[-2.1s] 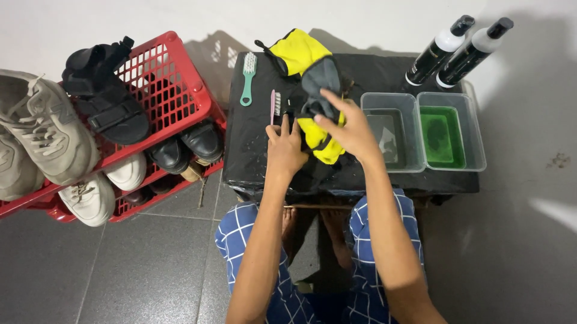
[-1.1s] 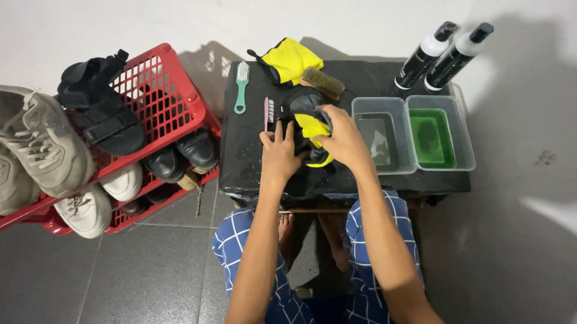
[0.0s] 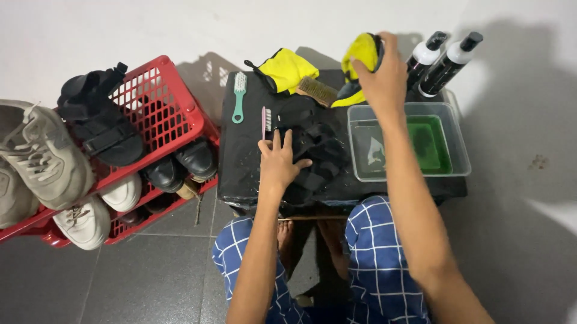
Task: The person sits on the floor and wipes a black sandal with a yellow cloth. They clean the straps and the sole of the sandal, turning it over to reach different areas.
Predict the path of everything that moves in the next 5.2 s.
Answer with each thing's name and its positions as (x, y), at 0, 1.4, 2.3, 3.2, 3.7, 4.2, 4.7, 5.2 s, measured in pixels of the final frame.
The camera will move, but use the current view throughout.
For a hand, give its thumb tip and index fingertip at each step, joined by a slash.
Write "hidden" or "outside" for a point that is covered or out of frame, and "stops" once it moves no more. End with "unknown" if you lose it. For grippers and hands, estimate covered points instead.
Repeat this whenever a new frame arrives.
yellow and grey cloth: (361, 67) (352, 91) stops
yellow and grey cloth: (285, 70) (280, 67) (329, 108) (316, 151) (310, 130) (314, 129) (312, 126) (304, 133)
left hand: (310, 161)/(288, 130) (312, 165)/(289, 133) (310, 165)/(287, 133) (291, 166)/(285, 130) (311, 164)/(286, 131) (303, 163)/(294, 132) (296, 163)/(296, 137) (290, 164)/(293, 140)
right hand: (353, 59)/(376, 38) (287, 83)/(288, 81) (324, 108)/(332, 96) (330, 168)/(314, 152) (322, 146)/(312, 116) (324, 136)/(324, 112) (322, 130)/(320, 109) (301, 141)/(299, 133)

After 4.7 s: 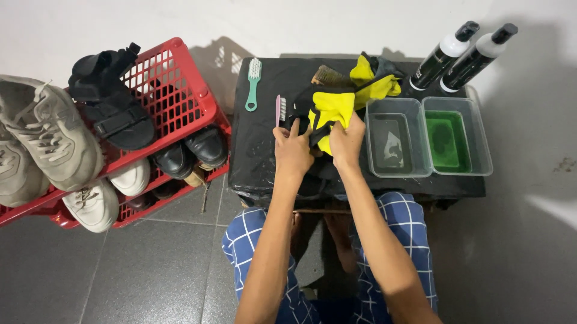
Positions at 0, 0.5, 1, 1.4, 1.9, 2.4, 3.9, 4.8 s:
yellow and grey cloth: (331, 117) (322, 123) (331, 116) (333, 118) (327, 130) (343, 142) (353, 135) (331, 169)
black strapped sandal: (316, 146) (315, 143) (316, 146) (317, 148) (318, 142) (316, 136) (316, 136) (320, 133)
left hand: (309, 155)/(310, 128) (303, 156)/(307, 131) (307, 155)/(309, 124) (308, 157)/(311, 127) (321, 156)/(309, 131) (309, 147)/(310, 133) (332, 155)/(325, 134) (314, 143)/(317, 130)
right hand: (339, 122)/(338, 100) (317, 132)/(315, 124) (328, 121)/(329, 119) (333, 120)/(336, 112) (334, 136)/(333, 120) (336, 134)/(342, 142) (347, 118)/(344, 121) (325, 184)/(330, 173)

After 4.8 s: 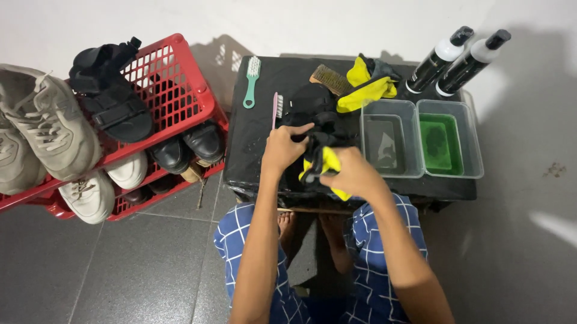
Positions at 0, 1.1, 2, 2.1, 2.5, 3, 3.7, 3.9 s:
yellow and grey cloth: (325, 167) (311, 169) (300, 190) (307, 190) (335, 142) (348, 152) (321, 133) (321, 127)
left hand: (309, 142)/(312, 129) (307, 140)/(314, 125) (303, 142)/(314, 126) (303, 142)/(314, 127) (304, 142)/(322, 121) (318, 168)/(319, 139) (311, 144)/(312, 141) (310, 141)/(303, 130)
right hand: (319, 182)/(324, 171) (305, 175)/(306, 163) (308, 195)/(305, 189) (317, 194)/(316, 187) (339, 148)/(336, 128) (344, 148)/(340, 137) (320, 132)/(324, 137) (317, 128)/(320, 118)

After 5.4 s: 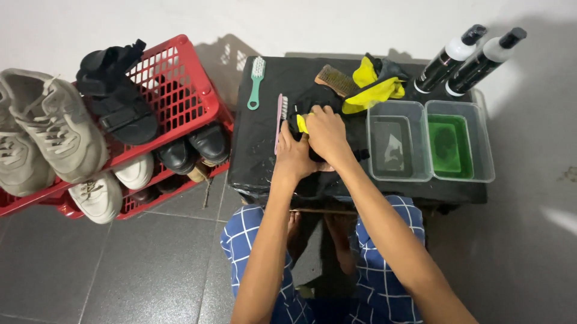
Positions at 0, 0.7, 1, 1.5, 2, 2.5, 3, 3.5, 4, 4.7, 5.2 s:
yellow and grey cloth: (304, 123) (309, 105) (316, 105) (331, 102) (358, 97) (377, 94) (380, 95) (355, 122) (342, 120) (349, 119) (331, 154)
black strapped sandal: (317, 138) (317, 142) (320, 140) (319, 140) (320, 136) (318, 128) (319, 129) (317, 128) (314, 120) (313, 131) (306, 128)
left hand: (331, 172)/(307, 130) (335, 175)/(309, 125) (333, 174)/(309, 126) (335, 175)/(310, 125) (323, 204)/(331, 135) (333, 170)/(322, 147) (309, 138)/(308, 104) (292, 130)/(294, 100) (295, 124)/(283, 99) (288, 143)/(287, 97) (285, 144)/(279, 104)
right hand: (314, 134)/(312, 124) (314, 114)/(306, 95) (312, 113)/(319, 108) (331, 104)/(329, 99) (346, 105)/(370, 90) (369, 99)/(400, 75) (371, 101)/(393, 82) (322, 129)/(333, 117) (319, 129)/(333, 129) (346, 107)/(351, 86) (319, 149)/(326, 140)

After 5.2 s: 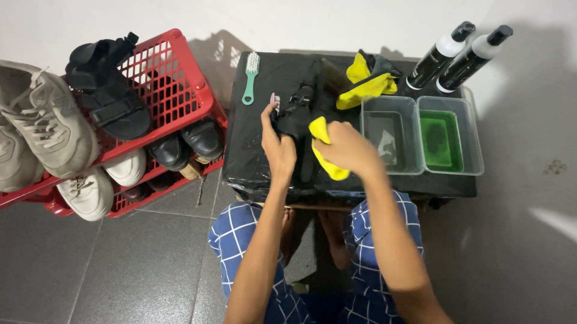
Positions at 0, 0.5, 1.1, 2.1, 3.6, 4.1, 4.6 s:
yellow and grey cloth: (326, 148) (343, 121) (328, 112) (319, 162) (310, 174) (344, 132) (329, 137)
black strapped sandal: (302, 121) (308, 118) (303, 128) (308, 125) (314, 126) (300, 104) (300, 104)
left hand: (281, 137)/(275, 97) (281, 134)/(280, 96) (313, 155)/(299, 117) (286, 144)/(294, 126) (295, 136)/(292, 125) (310, 118)/(306, 114) (314, 139)/(312, 139)
right hand: (314, 143)/(322, 134) (335, 111)/(334, 116) (315, 104)/(325, 72) (314, 167)/(295, 152) (323, 190)/(298, 168) (366, 116)/(345, 113) (341, 122)/(342, 117)

